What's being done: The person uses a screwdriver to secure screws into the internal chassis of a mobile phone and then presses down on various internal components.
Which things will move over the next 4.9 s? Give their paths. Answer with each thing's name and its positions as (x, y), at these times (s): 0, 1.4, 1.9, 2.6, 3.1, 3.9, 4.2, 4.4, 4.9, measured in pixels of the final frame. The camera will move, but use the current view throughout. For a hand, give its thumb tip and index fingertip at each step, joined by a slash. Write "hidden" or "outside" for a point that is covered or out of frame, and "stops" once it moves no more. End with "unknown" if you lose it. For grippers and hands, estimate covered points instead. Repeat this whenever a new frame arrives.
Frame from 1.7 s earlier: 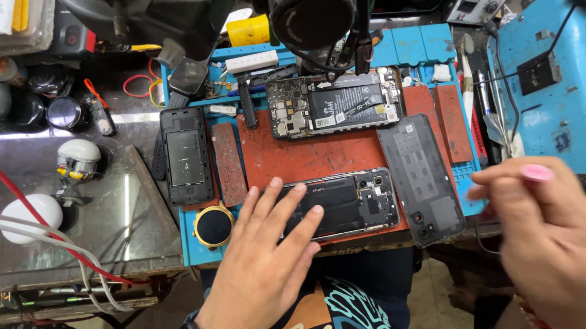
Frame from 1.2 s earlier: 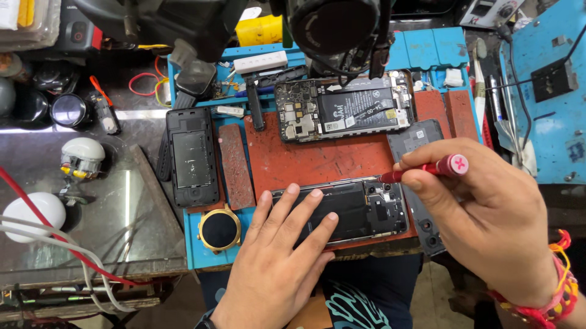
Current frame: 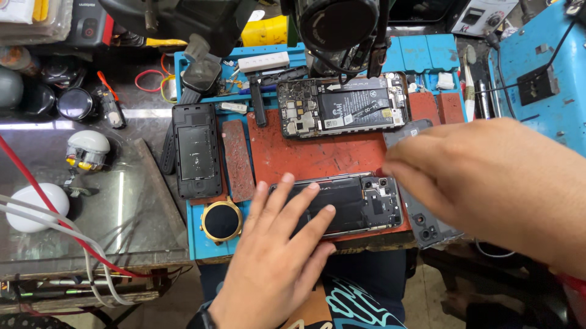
red precision screwdriver: (388, 171) (401, 168) (407, 166) (405, 169) (459, 155) (457, 173) (440, 169) (436, 170) (407, 170)
opened black smartphone with camera lenses: (333, 207) (346, 208) (346, 208) (346, 208) (346, 208) (353, 201) (346, 201) (342, 202) (339, 202)
left hand: (331, 249)/(332, 207) (387, 149)/(403, 136) (403, 149)/(416, 128) (340, 164)/(369, 130) (400, 181)/(397, 161) (383, 175)/(379, 170) (364, 243)/(357, 191) (358, 247)/(355, 197) (353, 243)/(353, 196)
right hand: (396, 183)/(394, 162) (397, 194)/(394, 160) (398, 186)/(400, 158) (407, 188)/(392, 162) (464, 163)/(454, 151) (457, 184)/(453, 171) (426, 181)/(427, 165) (422, 180)/(420, 164) (420, 185)/(407, 164)

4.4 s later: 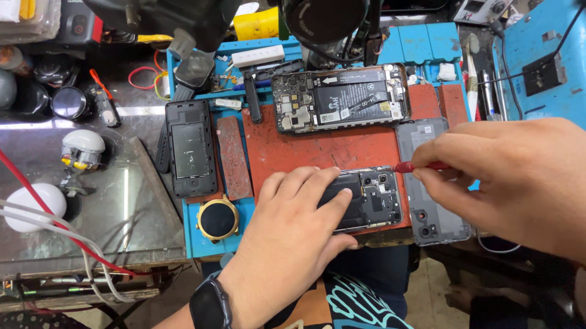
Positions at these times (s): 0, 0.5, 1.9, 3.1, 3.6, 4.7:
red precision screwdriver: (432, 166) (402, 167) (481, 171) (442, 163) (440, 164) (419, 170)
left hand: (351, 248)/(347, 196) (346, 243)/(345, 195) (441, 185)/(428, 181) (359, 185)/(361, 170) (358, 187)/(359, 169) (355, 191)/(358, 171)
right hand: (418, 177)/(416, 161) (415, 183)/(403, 160) (484, 177)/(480, 166) (425, 169)/(430, 157) (423, 172)/(429, 160) (432, 183)/(412, 152)

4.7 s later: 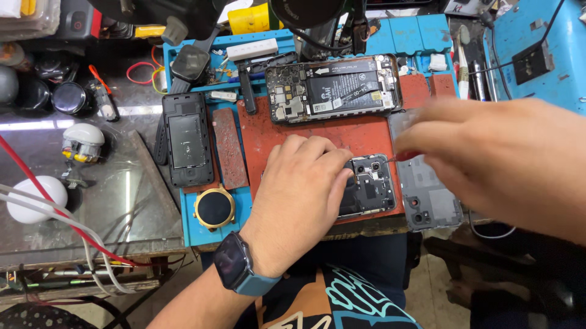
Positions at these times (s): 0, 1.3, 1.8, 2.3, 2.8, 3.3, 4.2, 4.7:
red precision screwdriver: (408, 155) (451, 151) (431, 151) (428, 152) (417, 153) (424, 152) (430, 171) (430, 167)
left hand: (347, 176)/(349, 157) (375, 162)/(369, 164) (363, 160)/(361, 154) (364, 163)/(363, 156) (363, 164)/(361, 156) (363, 165)/(361, 157) (340, 232)/(342, 178) (338, 233)/(340, 179)
right hand: (421, 167)/(402, 138) (442, 161)/(440, 146) (420, 164)/(418, 148) (422, 165)/(420, 151) (418, 158)/(412, 144) (419, 165)/(412, 144) (420, 185)/(419, 166) (426, 190)/(414, 157)

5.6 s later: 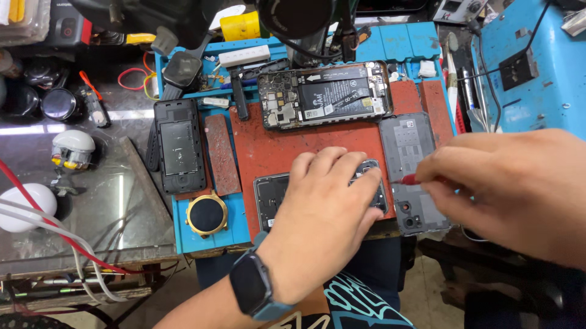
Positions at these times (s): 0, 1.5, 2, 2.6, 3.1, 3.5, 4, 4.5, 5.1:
red precision screwdriver: (423, 178) (382, 186) (389, 177) (399, 165) (380, 168) (398, 163) (392, 165) (415, 180) (478, 174)
opened black smartphone with camera lenses: (320, 196) (311, 199) (314, 196) (316, 196) (316, 195) (314, 196) (314, 197) (316, 187) (327, 182)
left hand: (375, 218)/(375, 173) (328, 235)/(319, 170) (341, 231)/(333, 172) (339, 232)/(329, 176) (335, 234)/(329, 177) (313, 238)/(307, 187) (315, 234)/(301, 186) (341, 218)/(330, 176) (412, 186)/(416, 180)
right hand: (428, 192)/(423, 178) (384, 212)/(371, 170) (403, 186)/(392, 178) (397, 173)/(392, 163) (396, 180)/(390, 161) (393, 181)/(384, 145) (395, 176)/(388, 158) (420, 189)/(411, 177) (481, 183)/(472, 168)

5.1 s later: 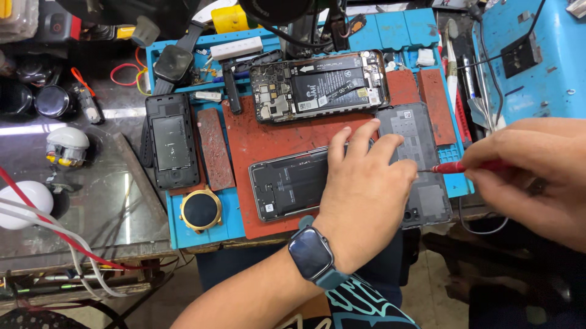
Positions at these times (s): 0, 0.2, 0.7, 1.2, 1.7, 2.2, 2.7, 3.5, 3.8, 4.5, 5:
red precision screwdriver: (472, 166) (478, 162) (394, 195) (380, 191) (368, 192) (367, 194) (453, 176) (424, 191) (416, 190) (420, 187) (394, 190)
opened black smartphone with camera lenses: (317, 178) (313, 178) (309, 182) (304, 182) (303, 182) (303, 182) (305, 184) (310, 179) stops
left hand: (403, 181)/(407, 174) (400, 176)/(406, 155) (324, 220)/(316, 183) (317, 219)/(312, 184) (317, 219)/(312, 184) (320, 219)/(315, 184) (392, 198)/(387, 183) (343, 214)/(336, 185) (319, 218)/(315, 196) stops
right hand: (475, 175)/(466, 161) (479, 171)/(472, 159) (400, 205)/(394, 192) (387, 200)/(383, 187) (390, 207)/(377, 181) (383, 205)/(375, 192) (459, 185)/(446, 173) (427, 201)/(423, 186) (414, 200)/(415, 189) (415, 198)/(417, 183) (416, 206)/(386, 180)

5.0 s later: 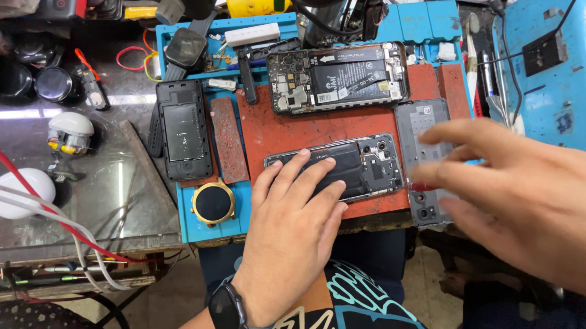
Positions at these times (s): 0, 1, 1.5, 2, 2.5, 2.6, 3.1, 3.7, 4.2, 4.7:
red precision screwdriver: (425, 186) (450, 170) (442, 166) (441, 158) (440, 163) (430, 163) (451, 169) (374, 222) (370, 252) (372, 249)
left hand: (341, 210)/(340, 187) (380, 204)/(381, 182) (379, 203)/(379, 180) (376, 204)/(377, 180) (375, 206)/(377, 182) (376, 206)/(378, 182) (393, 202)/(391, 173) (333, 224)/(334, 205) (322, 238)/(333, 222) (321, 235)/(334, 218)
right hand: (448, 204)/(417, 175) (449, 182)/(448, 167) (433, 170)/(442, 161) (431, 178)/(422, 134) (442, 173)/(428, 145) (442, 180)/(419, 149) (450, 181)/(446, 163) (408, 188)/(388, 160) (395, 183)/(370, 158) (435, 165)/(433, 150)

